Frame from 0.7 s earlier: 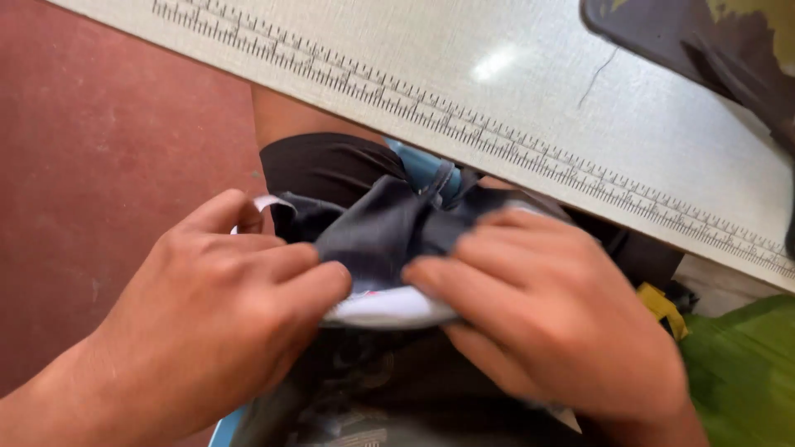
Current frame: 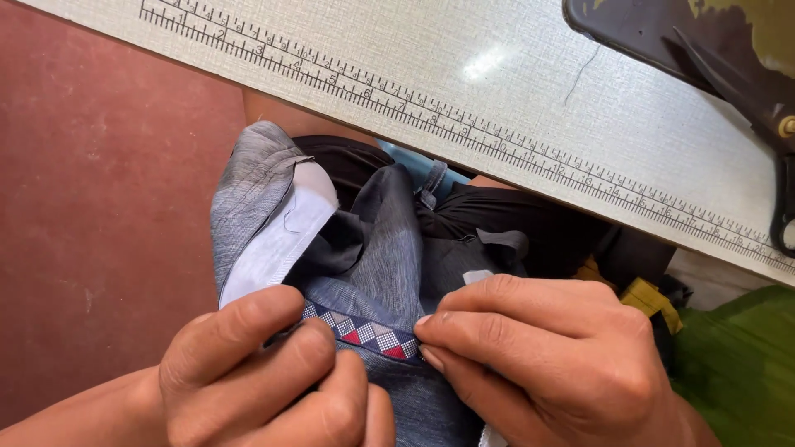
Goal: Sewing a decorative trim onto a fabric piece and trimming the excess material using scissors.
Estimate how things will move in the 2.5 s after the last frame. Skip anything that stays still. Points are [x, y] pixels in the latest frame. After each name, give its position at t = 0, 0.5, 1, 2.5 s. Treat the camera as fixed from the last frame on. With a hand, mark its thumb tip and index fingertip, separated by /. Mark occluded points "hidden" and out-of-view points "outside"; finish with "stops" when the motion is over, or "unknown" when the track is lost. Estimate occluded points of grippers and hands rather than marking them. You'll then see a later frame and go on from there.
gray fabric piece with patterned trim: [363, 292] [370, 282] [370, 283] [368, 274]
left hand: [342, 394]/[347, 401] [353, 360]/[356, 384] [353, 373]/[357, 387] [361, 356]/[353, 377]
right hand: [421, 345]/[424, 329] [426, 325]/[429, 331] [420, 333]/[433, 332] [464, 311]/[476, 320]

